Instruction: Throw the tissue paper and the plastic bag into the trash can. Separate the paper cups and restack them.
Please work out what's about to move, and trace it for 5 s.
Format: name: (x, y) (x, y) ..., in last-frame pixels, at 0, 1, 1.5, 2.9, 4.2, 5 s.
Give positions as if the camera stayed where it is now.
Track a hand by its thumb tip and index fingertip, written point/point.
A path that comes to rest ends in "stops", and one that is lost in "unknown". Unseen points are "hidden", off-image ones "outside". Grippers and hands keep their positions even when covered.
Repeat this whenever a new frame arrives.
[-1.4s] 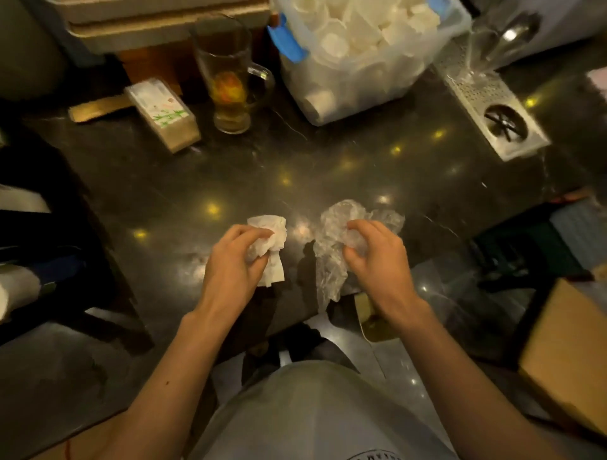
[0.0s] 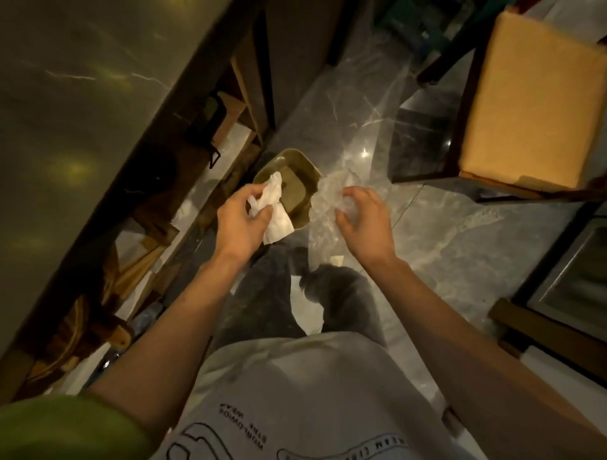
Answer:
white tissue paper: (272, 207) (276, 189) (276, 184) hidden hidden hidden
clear plastic bag: (329, 211) (296, 191) (295, 195) hidden hidden hidden
left hand: (271, 208)/(267, 191) (278, 186)/(272, 178) (274, 186)/(267, 177) (393, 170)/(385, 144) unknown
right hand: (338, 210)/(342, 190) (299, 191)/(303, 179) (295, 193)/(301, 178) (423, 166)/(435, 134) unknown

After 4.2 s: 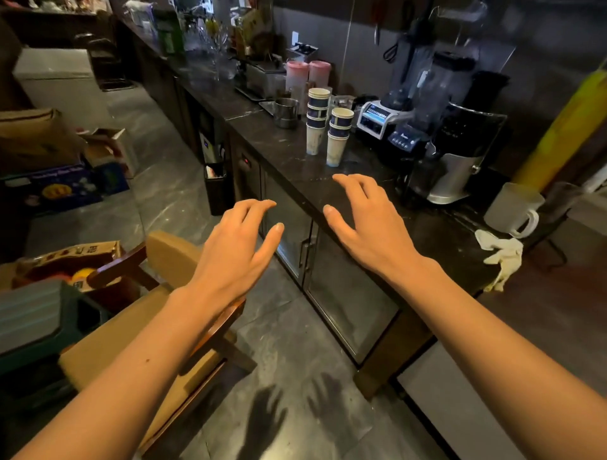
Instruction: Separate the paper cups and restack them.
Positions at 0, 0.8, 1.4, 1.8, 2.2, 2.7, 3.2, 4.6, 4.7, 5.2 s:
white paper cup: (341, 115) (341, 115) (341, 115) (341, 115) (339, 110) (346, 94) (371, 103) (350, 120) stops
blue paper cup: (340, 123) (340, 123) (340, 123) (340, 123) (340, 123) (340, 123) (340, 123) (336, 91) (335, 80) (344, 91)
left hand: (278, 225)/(272, 201) (305, 126)/(305, 118) (337, 122)/(336, 111) (339, 125)/(330, 109) (339, 124)/(338, 114) (343, 124)/(342, 114) (342, 125)/(341, 115) (340, 130)/(342, 117) stops
right hand: (329, 207)/(337, 175) (328, 130)/(337, 117) (347, 113)/(354, 103) (336, 110)/(354, 102) (330, 111)/(350, 104) (345, 93)/(364, 88) (373, 102)/(395, 99) (333, 112)/(355, 107) (341, 101)/(364, 98) (358, 127)/(383, 121)

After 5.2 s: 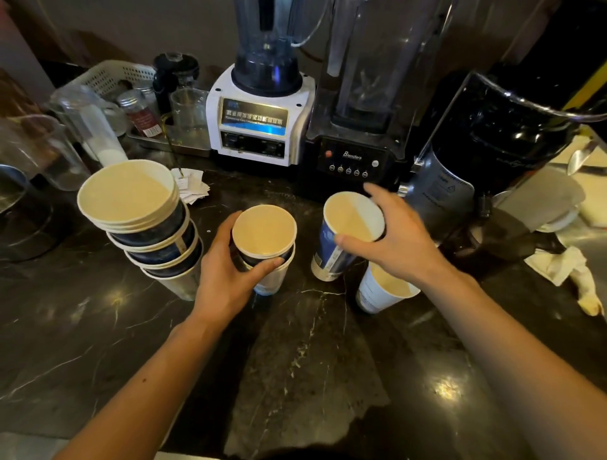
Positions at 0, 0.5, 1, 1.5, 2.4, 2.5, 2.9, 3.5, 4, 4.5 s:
blue paper cup: (343, 235) (334, 273) stops
white paper cup: (264, 234) (264, 234) (264, 234) (275, 238) (274, 215) (275, 196) (401, 170) (398, 282) (403, 291) (403, 291)
blue paper cup: (263, 259) (263, 259) (263, 259) (263, 259) (263, 259) (263, 259) (263, 259) (263, 259) (283, 242) (362, 178)
left hand: (278, 260)/(242, 210) (282, 262)/(242, 211) (284, 266)/(248, 214) (295, 270)/(267, 217) (294, 266)/(267, 216) (294, 266)/(268, 215) (294, 273)/(263, 220) (294, 279)/(260, 229) (290, 294)/(261, 242) (292, 296)/(262, 245)
right hand: (337, 237)/(365, 182) (302, 251)/(320, 185) (254, 254)/(268, 185) (267, 257)/(282, 197) (280, 224)/(281, 221) (296, 181)/(299, 183) (451, 165)/(451, 168) (387, 287)/(388, 272) (298, 242)/(300, 249) (397, 175)/(392, 176)

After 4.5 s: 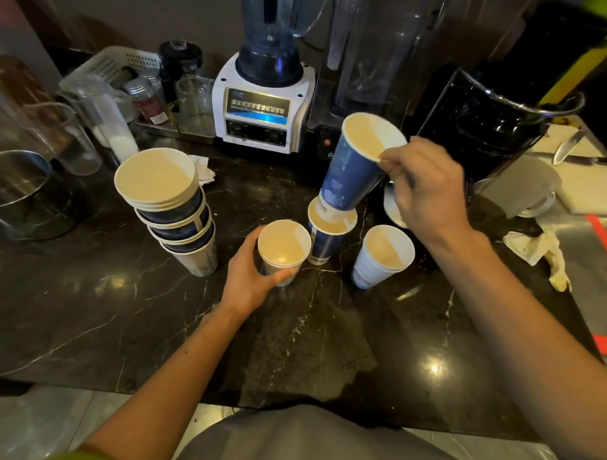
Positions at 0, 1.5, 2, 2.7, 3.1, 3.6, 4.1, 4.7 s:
blue paper cup: (357, 166) (321, 232) stops
white paper cup: (283, 251) (420, 222) (386, 253) stops
white paper cup: (156, 179) (156, 179) (163, 174) (267, 183) (261, 186) (350, 107) (334, 212) (324, 200)
blue paper cup: (171, 211) (171, 211) (172, 206) (266, 214) (246, 218) stops
blue paper cup: (180, 230) (180, 230) (180, 226) (264, 231) (261, 238) stops
blue paper cup: (188, 245) (188, 245) (193, 242) (268, 250) (262, 253) stops
white paper cup: (198, 262) (198, 262) (200, 261) (264, 267) stops
left hand: (294, 270)/(267, 226) (215, 205)/(132, 123) (201, 222)/(143, 169) (285, 233)/(252, 167) (276, 221)/(238, 164) (273, 222)/(239, 170) stops
right hand: (386, 164)/(382, 164) (412, 242)/(452, 195) (383, 273)/(408, 233) (301, 212)/(301, 173) (274, 209)/(268, 208) (396, 109)/(391, 104) (340, 233)/(336, 233) (287, 188)/(276, 172)

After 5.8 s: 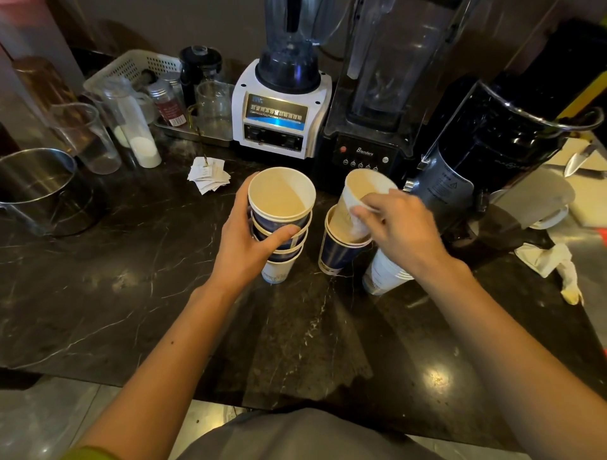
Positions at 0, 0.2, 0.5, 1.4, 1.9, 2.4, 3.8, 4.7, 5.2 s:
white paper cup: (363, 202) (409, 171) (430, 228) (406, 256) (406, 256) hidden hidden hidden hidden
white paper cup: (282, 195) (282, 195) (282, 195) (283, 192) (433, 166) (403, 254) (400, 254) (400, 254) hidden
blue paper cup: (278, 223) (278, 223) (278, 223) (278, 223) (278, 223) (278, 223) (346, 229) (352, 227) (352, 227)
white paper cup: hidden hidden hidden hidden hidden hidden (282, 216) (427, 157) (405, 249)
left hand: (294, 227)/(261, 174) (293, 227)/(261, 174) (294, 229)/(259, 176) (296, 231)/(268, 185) (294, 229)/(265, 183) (293, 230)/(265, 185) (295, 244)/(261, 191) stops
right hand: (361, 203)/(366, 216) (433, 171)/(429, 180) (432, 227)/(430, 231) (299, 203)/(295, 207) (492, 154)/(484, 153) (401, 251)/(399, 247) (336, 226)/(331, 208) (478, 154)/(469, 151) (409, 256)/(405, 254)

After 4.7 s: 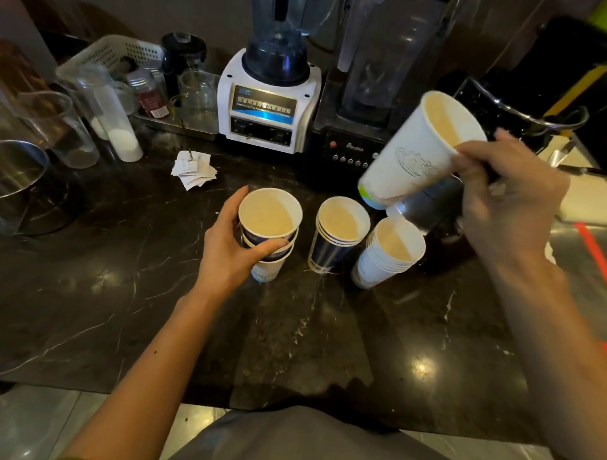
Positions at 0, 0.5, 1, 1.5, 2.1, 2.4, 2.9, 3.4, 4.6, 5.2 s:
white paper cup: (417, 154) (394, 246) (395, 243) (395, 243) (395, 243) (395, 243) (395, 243) hidden hidden hidden
blue paper cup: (270, 219) (270, 219) (260, 217) (386, 162) (344, 223) (344, 223) (344, 223) (344, 223) hidden hidden
white paper cup: hidden hidden hidden (267, 228) (267, 228) (266, 226) (396, 142) (393, 246) (383, 258) (383, 258)
blue paper cup: (272, 255) (272, 255) (272, 255) (272, 255) (272, 255) (272, 255) (272, 255) (272, 255) (349, 213) (354, 231)
white paper cup: (267, 270) (267, 270) (267, 270) (267, 270) (267, 270) (267, 270) (267, 270) (267, 270) (268, 250) (317, 207)
left hand: (282, 242)/(248, 188) (283, 243)/(246, 187) (272, 259)/(246, 211) (276, 256)/(250, 209) (277, 257)/(253, 210) (278, 256)/(253, 210) (275, 258)/(250, 210) (275, 263)/(249, 212) (269, 273)/(249, 230) (317, 237)/(295, 172)
right hand: (469, 151)/(459, 148) (398, 253)/(394, 251) (271, 233)/(265, 228) (422, 167)/(417, 161) (286, 243)/(281, 223) (269, 242)/(266, 249) (457, 145)/(451, 142) (398, 256)/(393, 251) (355, 227)/(349, 227) (322, 246)/(319, 191)

